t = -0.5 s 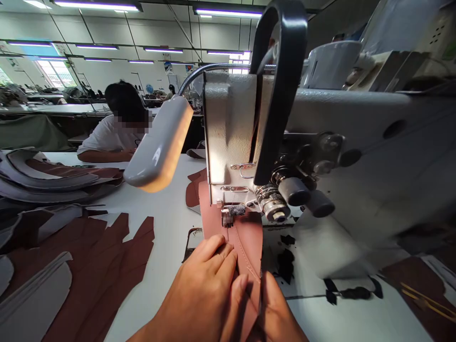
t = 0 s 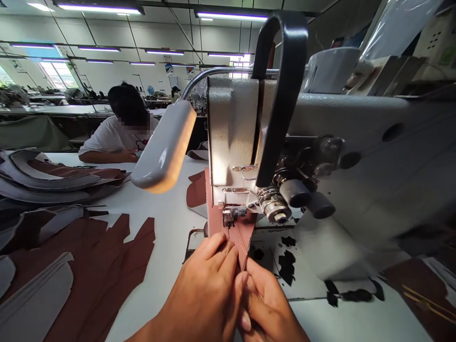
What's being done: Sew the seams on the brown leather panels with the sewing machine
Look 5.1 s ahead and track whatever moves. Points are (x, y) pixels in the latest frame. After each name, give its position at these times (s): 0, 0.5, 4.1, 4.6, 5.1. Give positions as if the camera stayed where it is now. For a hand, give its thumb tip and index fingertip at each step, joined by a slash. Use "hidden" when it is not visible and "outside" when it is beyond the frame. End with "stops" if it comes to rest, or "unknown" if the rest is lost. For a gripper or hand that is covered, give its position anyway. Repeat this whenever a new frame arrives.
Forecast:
brown leather panel: (232, 233) (228, 223) (201, 195) stops
brown leather panel: (83, 283) (83, 283) outside outside (235, 295)
left hand: (239, 272)/(240, 282) (230, 262)/(244, 239) (93, 314)/(89, 303) outside (235, 257)/(224, 269)
right hand: (241, 272)/(225, 265) (238, 263)/(232, 244) unknown

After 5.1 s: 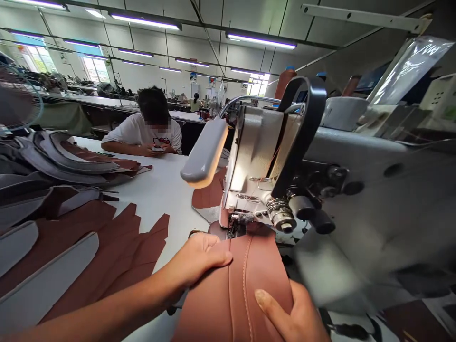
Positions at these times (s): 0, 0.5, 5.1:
brown leather panel: (235, 290) (237, 271) (257, 264)
left hand: (238, 256)/(226, 266) (228, 233)/(222, 232) (242, 274)/(240, 285)
right hand: (259, 284)/(261, 275) (261, 265)/(261, 261) unknown

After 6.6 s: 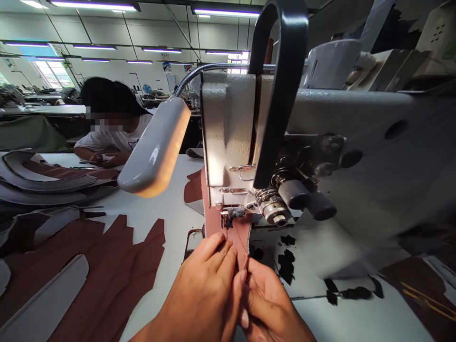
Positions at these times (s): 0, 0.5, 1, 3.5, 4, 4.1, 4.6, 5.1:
brown leather panel: (232, 231) (225, 220) (217, 217) (200, 204) stops
brown leather panel: (91, 287) (91, 287) (91, 287) outside (199, 333) (237, 322) (236, 298) (234, 269)
left hand: (237, 271)/(240, 280) (229, 262)/(244, 238) (214, 253)/(228, 244) (107, 300)/(102, 279) unknown
right hand: (238, 273)/(223, 263) (234, 261)/(224, 251) (242, 240)/(231, 239) outside/(202, 333) outside/(190, 302) unknown

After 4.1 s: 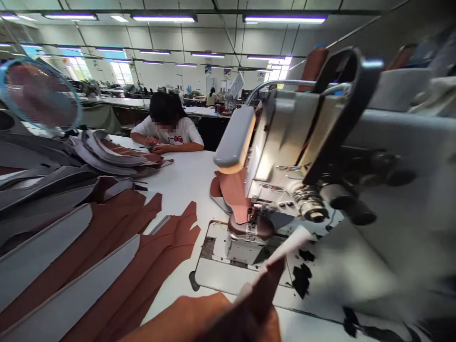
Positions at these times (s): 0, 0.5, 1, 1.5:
brown leather panel: (256, 294) (267, 269) (265, 244) (268, 236)
left hand: (210, 332)/(220, 301) (268, 247)/(251, 255) (257, 226)/(240, 220) (244, 220)/(242, 226)

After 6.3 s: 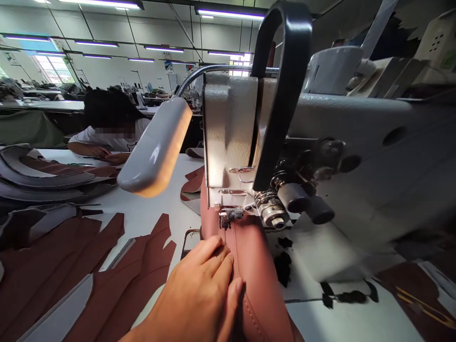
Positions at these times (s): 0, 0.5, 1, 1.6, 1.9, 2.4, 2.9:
brown leather panel: (248, 258) (243, 248) (231, 233) (215, 218) (212, 215) (212, 211) (206, 192)
left hand: (237, 279)/(238, 287) (237, 272)/(239, 277) (236, 266)/(239, 278) (231, 264)/(239, 269) (231, 263)/(244, 254) (211, 253)/(226, 249) (212, 240)/(223, 236)

